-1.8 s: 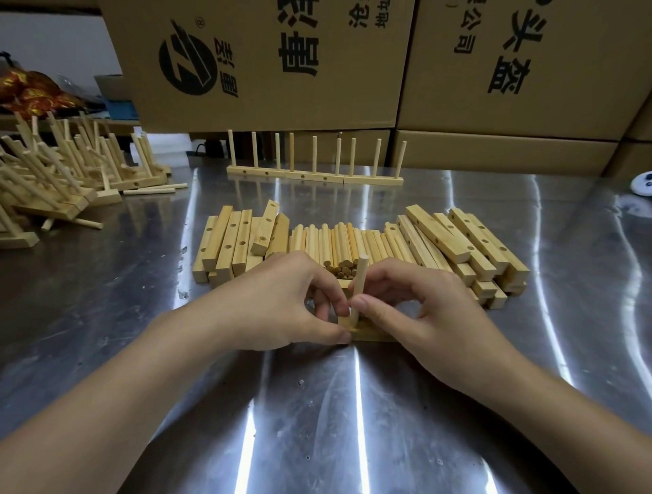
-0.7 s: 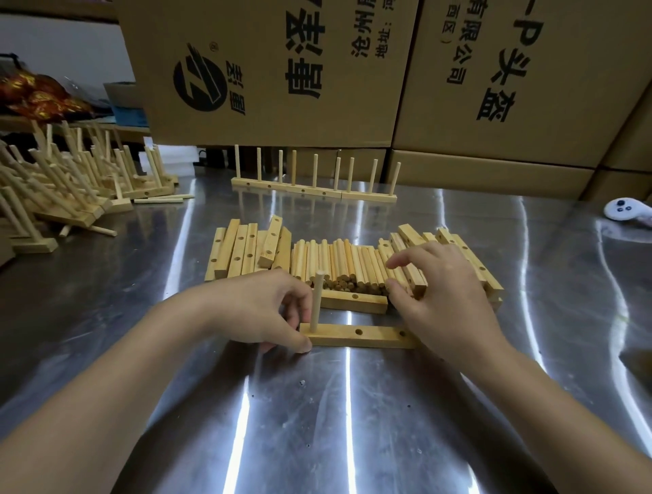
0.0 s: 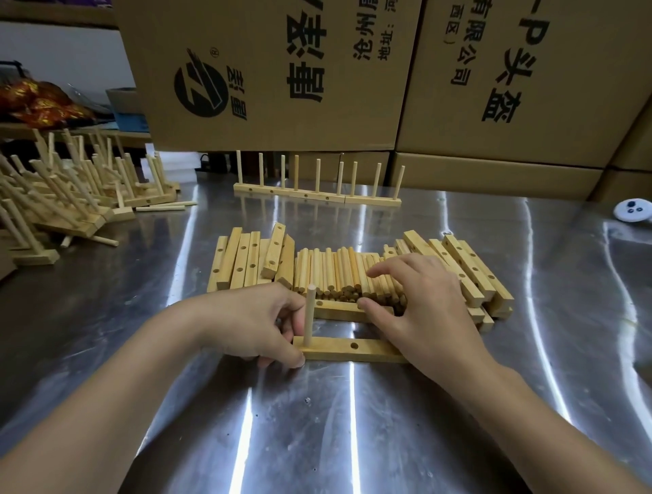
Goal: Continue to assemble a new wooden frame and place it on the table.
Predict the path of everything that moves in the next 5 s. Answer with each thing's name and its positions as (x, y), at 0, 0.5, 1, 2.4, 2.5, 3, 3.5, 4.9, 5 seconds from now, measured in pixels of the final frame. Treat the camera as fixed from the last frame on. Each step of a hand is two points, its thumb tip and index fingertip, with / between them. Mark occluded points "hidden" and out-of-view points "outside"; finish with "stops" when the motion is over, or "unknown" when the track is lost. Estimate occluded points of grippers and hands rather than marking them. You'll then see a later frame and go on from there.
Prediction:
round wooden dowel: hidden hidden hidden (370, 242) (366, 257) (370, 283) (361, 312) stops
left hand: (303, 359)/(296, 339) (298, 359)/(291, 341) (299, 360)/(292, 341) (331, 259)/(329, 235) (340, 265)/(337, 241) (351, 320)/(351, 279) (324, 351)/(330, 336) stops
right hand: (362, 300)/(366, 273) (344, 288)/(356, 247) (357, 295)/(368, 285) (410, 251)/(404, 236) (400, 250)/(394, 234) (369, 290)/(363, 287) (364, 317)/(356, 316) (350, 322)/(354, 313) (353, 321)/(345, 297)

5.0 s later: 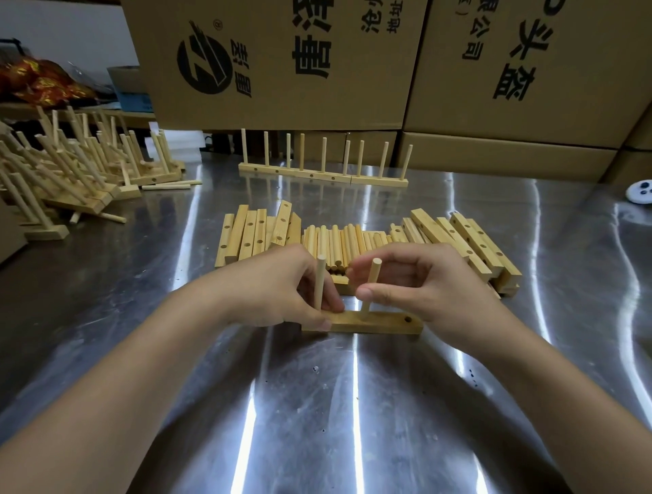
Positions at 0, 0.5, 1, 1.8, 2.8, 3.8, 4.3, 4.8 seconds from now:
wooden base bar with three holes: (364, 323) (362, 323) (362, 324) (337, 314) (338, 311) (338, 311) (337, 320) (339, 323)
round wooden dowel: (320, 285) (320, 285) (320, 285) (320, 285) (320, 285) (320, 285) (325, 386) (294, 310)
round wooden dowel: (371, 285) (370, 289) (370, 289) (341, 283) (341, 283) (341, 283) (368, 355) (349, 302)
round wooden dowel: hidden hidden hidden hidden (398, 217) (398, 268) (390, 278) (390, 277)
left hand: (334, 322)/(341, 310) (332, 321)/(339, 310) (334, 322)/(340, 309) (308, 313)/(318, 301) (376, 251)/(376, 230) (323, 250)/(323, 223) (333, 317)/(332, 304) (328, 307)/(335, 311)
right hand: (361, 291)/(353, 268) (360, 288)/(359, 272) (362, 289)/(365, 276) (402, 280)/(394, 260) (424, 209)/(412, 190) (406, 258)/(398, 262) (396, 268)/(388, 274) (396, 265)/(390, 273)

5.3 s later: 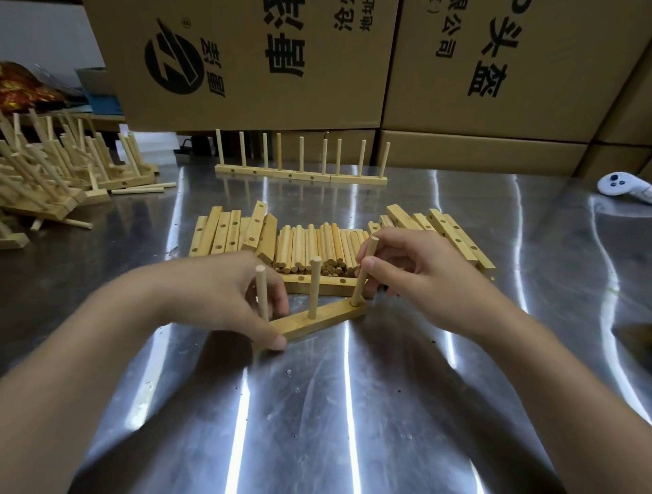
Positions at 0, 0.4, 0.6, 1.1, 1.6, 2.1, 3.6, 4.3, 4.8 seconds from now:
wooden base bar with three holes: (312, 320) (323, 310) (324, 309) (324, 309) (325, 310) (324, 309) (322, 278) (275, 251) (287, 240)
round wooden dowel: (262, 294) (276, 277) (278, 276) (278, 276) (278, 276) (278, 276) (310, 219) (333, 197) (346, 191)
round wooden dowel: (314, 287) (326, 276) (327, 276) (327, 276) (327, 276) (327, 276) (354, 241) (328, 247) (340, 243)
round wooden dowel: (365, 270) (376, 266) (377, 266) (373, 268) (371, 272) (372, 271) (383, 270) (318, 301) (330, 300)
left hand: (291, 346)/(292, 319) (297, 319)/(297, 305) (300, 319)/(300, 303) (298, 317)/(299, 302) (297, 316)/(298, 302) (297, 317)/(297, 302) (310, 278)/(306, 270) (279, 186)/(312, 217) (283, 193)/(313, 226)
right hand: (369, 261)/(364, 269) (378, 259)/(373, 265) (379, 269)/(372, 269) (370, 275)/(372, 268) (358, 267)/(365, 261) (369, 261)/(363, 253) (405, 226)/(408, 243) (304, 298)/(314, 322) (309, 297)/(303, 317)

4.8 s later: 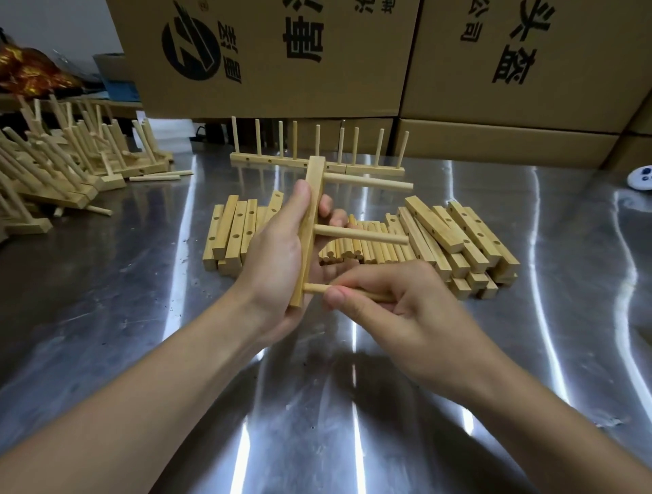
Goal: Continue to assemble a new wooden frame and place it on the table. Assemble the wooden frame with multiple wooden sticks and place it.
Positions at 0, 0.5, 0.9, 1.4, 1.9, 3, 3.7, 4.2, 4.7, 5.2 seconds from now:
wooden base bar with three holes: (308, 231) (312, 232) (305, 224) (398, 122) hidden (433, 171) stops
round wooden dowel: (368, 181) (369, 181) (323, 143) (399, 49) hidden (415, 148) stops
round wooden dowel: (362, 235) (365, 233) (344, 191) (434, 82) hidden (438, 150) stops
round wooden dowel: (350, 293) (358, 292) (363, 248) (468, 114) hidden (460, 150) stops
wooden base bar with three holes: (273, 209) (273, 209) (273, 209) (273, 209) (273, 209) (273, 209) (273, 209) (277, 201) (270, 212) (254, 206)
left hand: (304, 182)/(334, 217) (309, 179)/(339, 219) (288, 164)/(315, 197) (370, 225)/(380, 221) unknown
right hand: (330, 289)/(323, 309) (336, 291)/(333, 313) (385, 223)/(383, 232) (471, 101)/(452, 122) unknown

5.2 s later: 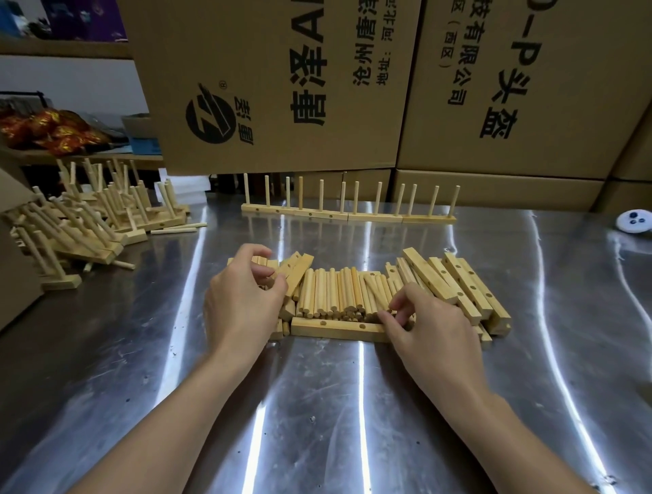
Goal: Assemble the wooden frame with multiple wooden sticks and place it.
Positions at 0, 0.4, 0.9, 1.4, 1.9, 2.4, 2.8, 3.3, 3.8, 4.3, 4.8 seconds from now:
wooden base bar with three holes: (266, 267) (296, 246) (363, 359) (348, 359) (348, 359) (348, 359) (348, 359) (348, 359) (360, 359) (376, 349) (340, 343)
round wooden dowel: (378, 292) (397, 270) (427, 243) (345, 283) (349, 286) (356, 288) (351, 298) (352, 298) (398, 279) (407, 280) (392, 298)
left hand: (284, 272)/(275, 252) (276, 241)/(266, 231) (333, 330)/(328, 330) (347, 272)/(356, 277) (349, 269)/(367, 270) (356, 277)/(381, 263) (342, 264)/(364, 257) (342, 270)/(367, 256) (320, 359)/(325, 333) (339, 327)/(336, 320) (347, 273)/(361, 263)
right hand: (379, 309)/(396, 311) (408, 296)/(418, 302) (431, 274)/(428, 254) (357, 308)/(337, 300) (360, 314)/(335, 314) (361, 315)/(340, 316) (360, 323)/(338, 332) (362, 329)/(340, 335) (398, 284)/(375, 289) (404, 274)/(384, 285) (374, 292)/(364, 303)

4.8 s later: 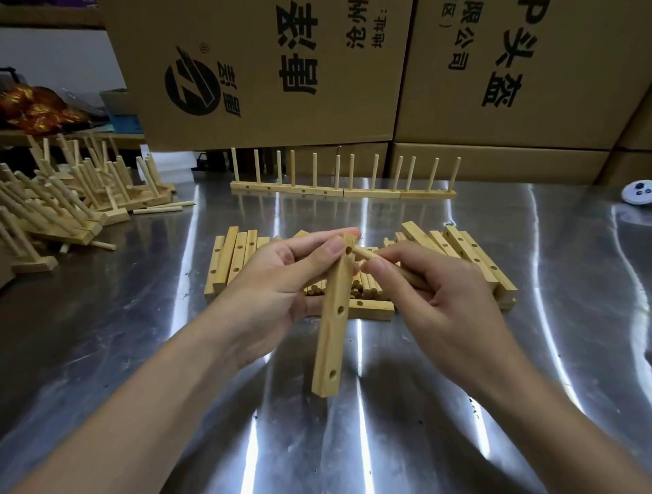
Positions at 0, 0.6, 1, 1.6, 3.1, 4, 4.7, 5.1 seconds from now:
wooden base bar with three holes: (334, 318) (342, 328) (347, 334) (279, 295) (284, 305) (299, 312) (302, 321) (313, 281)
round wooden dowel: (392, 268) (399, 278) (408, 281) (318, 223) (313, 211) (348, 242) (354, 253) (377, 231)
round wooden dowel: hidden hidden hidden hidden (366, 250) (345, 301) (353, 312) (369, 285)
left hand: (341, 242)/(357, 233) (360, 263)/(366, 248) (366, 262)/(371, 252) (287, 235)/(307, 235) (339, 246)/(324, 217) (299, 234)/(330, 233) (311, 244)/(338, 247) (313, 223)/(344, 235)
right hand: (372, 262)/(361, 274) (381, 273)/(378, 298) (398, 240)/(370, 288) (392, 290)/(386, 270) (395, 259)/(380, 258) (342, 303)/(332, 292) (340, 301)/(344, 337) (357, 276)/(353, 309)

